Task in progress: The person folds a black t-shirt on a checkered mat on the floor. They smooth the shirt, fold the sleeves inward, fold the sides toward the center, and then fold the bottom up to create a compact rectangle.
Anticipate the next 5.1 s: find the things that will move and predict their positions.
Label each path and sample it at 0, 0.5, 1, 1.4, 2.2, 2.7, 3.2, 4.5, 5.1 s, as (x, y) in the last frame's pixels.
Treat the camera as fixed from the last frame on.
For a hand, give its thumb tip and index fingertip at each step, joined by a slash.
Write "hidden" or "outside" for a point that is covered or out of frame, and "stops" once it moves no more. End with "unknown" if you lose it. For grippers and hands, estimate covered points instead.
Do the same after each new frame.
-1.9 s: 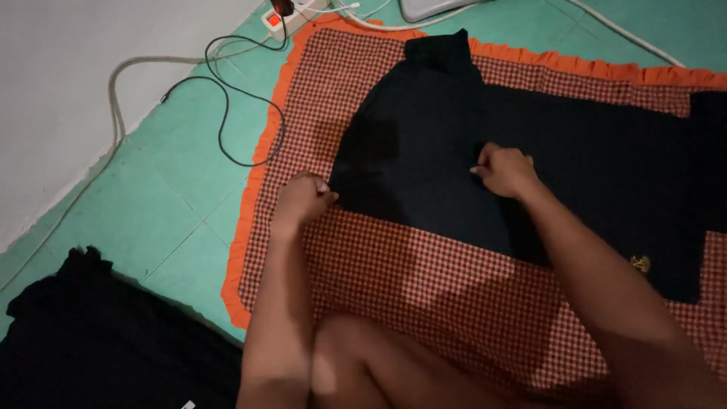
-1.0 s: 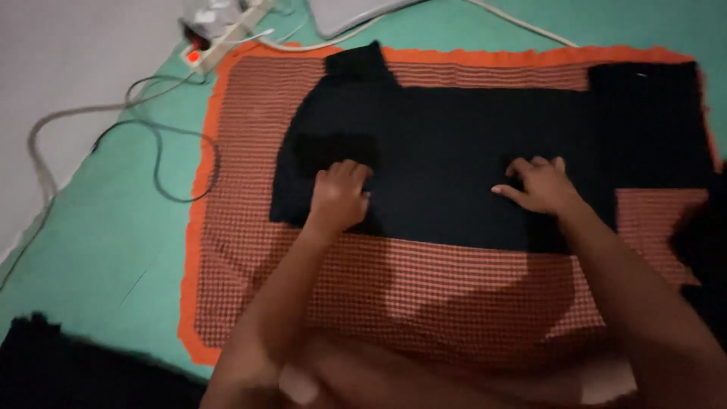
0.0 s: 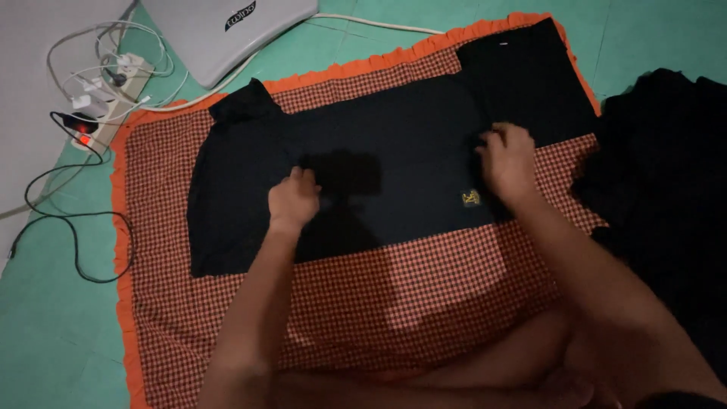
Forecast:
black t-shirt with gold emblem: (344, 173) (344, 176) (344, 176) (344, 176) (344, 176) (352, 175) (344, 174) (314, 187) (326, 184)
left hand: (319, 187)/(308, 183) (325, 234)/(303, 203) (250, 267)/(221, 236) (241, 272)/(205, 244) (235, 271)/(203, 243) (234, 271)/(201, 242) (233, 270)/(200, 243) (218, 270)/(217, 260) (217, 280)/(216, 282)
right hand: (476, 147)/(485, 135) (478, 187)/(493, 151) (455, 201)/(461, 163) (332, 181)/(327, 158) (216, 222)/(197, 196) (244, 141)/(255, 123) (232, 129)/(235, 122) (243, 266)/(218, 271) (301, 244)/(295, 243)

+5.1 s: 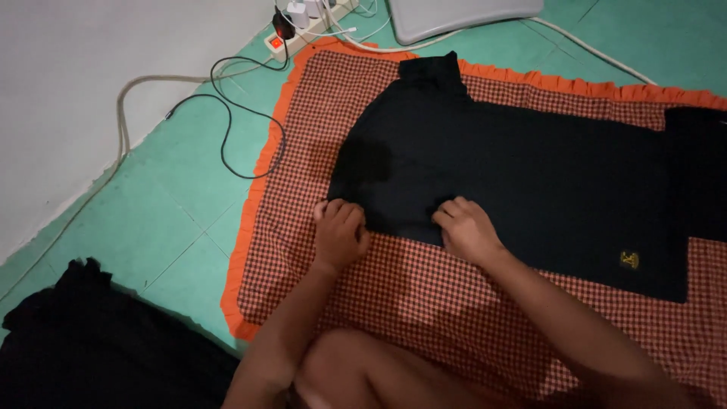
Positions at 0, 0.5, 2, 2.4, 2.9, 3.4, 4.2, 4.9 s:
black t-shirt with gold emblem: (509, 182) (507, 183) (521, 178) (519, 180) (538, 202) (532, 228) (521, 222) (515, 220)
left hand: (359, 224)/(360, 225) (399, 193)/(403, 170) (465, 125)/(473, 111) (449, 111)/(452, 93) (420, 136)/(425, 117) (386, 204)/(390, 200) (387, 223)/(388, 220) (353, 177)/(350, 159)
right hand: (440, 226)/(436, 223) (402, 201)/(404, 163) (649, 146)/(659, 129) (668, 144)/(669, 137) (702, 189)/(700, 186) (678, 256)/(672, 256) (671, 276)/(677, 267) (400, 246)/(416, 197)

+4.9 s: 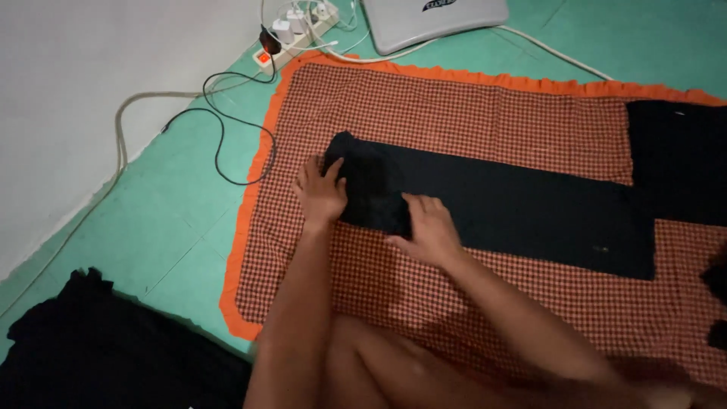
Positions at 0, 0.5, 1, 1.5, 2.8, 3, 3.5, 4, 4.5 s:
left hand: (343, 178)/(339, 162) (347, 175)/(344, 158) (341, 161)/(336, 145) (342, 161)/(349, 150) (351, 228)/(342, 231) (365, 239)/(346, 236) (371, 270)/(352, 244) (360, 281)/(346, 239) (368, 276)/(366, 248)
right hand: (390, 239)/(402, 193) (368, 244)/(362, 242) (366, 266)/(359, 262) (358, 260)/(362, 245) (382, 236)/(384, 231) (394, 235)/(404, 247) (406, 258)/(414, 248) (410, 278)/(416, 263) (417, 277)/(416, 260)

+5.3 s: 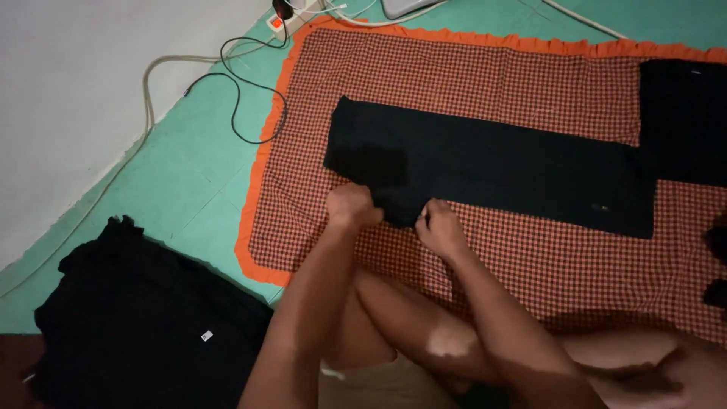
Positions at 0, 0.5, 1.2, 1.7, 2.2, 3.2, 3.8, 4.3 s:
black t-shirt with gold emblem: (486, 165) (489, 166) (488, 166) (488, 165) (485, 164) (483, 162) (468, 146) (481, 154)
left hand: (377, 209)/(362, 207) (360, 196)/(360, 208) (344, 207)/(347, 217) (350, 161)/(342, 172) (340, 155)/(337, 156) (332, 161)/(331, 147) (335, 165)/(334, 156) (330, 164)/(328, 150)
right hand: (420, 217)/(424, 216) (424, 218)/(426, 215) (422, 228)/(424, 218) (389, 240)/(389, 223) (386, 230)/(387, 225) (388, 224)/(380, 215) (458, 46)/(472, 5) (419, 150)/(431, 122)

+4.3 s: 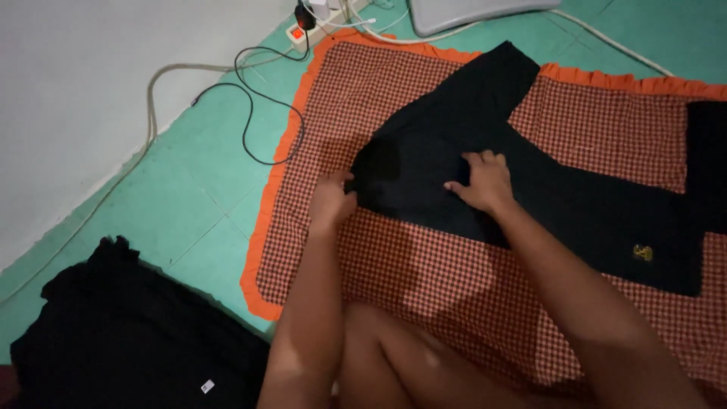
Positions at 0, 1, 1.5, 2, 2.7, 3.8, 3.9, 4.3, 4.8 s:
black t-shirt with gold emblem: (517, 193) (517, 185) (506, 177) (517, 185) (510, 183) (533, 174) (535, 176) (528, 177) (542, 186)
left hand: (351, 193)/(349, 176) (381, 175)/(380, 151) (374, 166)/(364, 143) (376, 166)/(366, 144) (433, 175)/(430, 165) (514, 103)/(511, 83) (523, 130)/(512, 119) (420, 218)/(421, 202) (428, 237)/(442, 198)
right hand: (450, 185)/(464, 155) (461, 123)/(458, 98) (421, 73)/(421, 70) (478, 119)/(480, 97) (660, 233)/(669, 218) (706, 153)/outside (672, 179)/(679, 158) (668, 248)/(664, 223) (663, 321)/(653, 298)

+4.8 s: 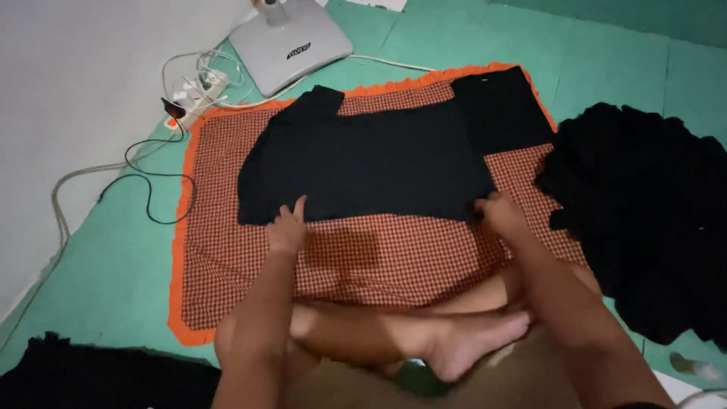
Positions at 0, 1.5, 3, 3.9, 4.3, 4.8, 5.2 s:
black t-shirt with gold emblem: (366, 162) (367, 190) (366, 195) (366, 192) (352, 176) (345, 178) (336, 179)
left hand: (302, 226)/(302, 195) (289, 259)/(283, 259) (251, 229)/(232, 237) (249, 227)/(246, 232) (239, 223)/(242, 234) (236, 220)/(242, 228) (220, 229)/(229, 234)
right hand: (485, 222)/(476, 211) (494, 268)/(497, 258) (451, 251)/(458, 196) (330, 197)/(327, 183) (245, 169)/(240, 163) (246, 168)/(243, 168) (233, 167)/(237, 168)

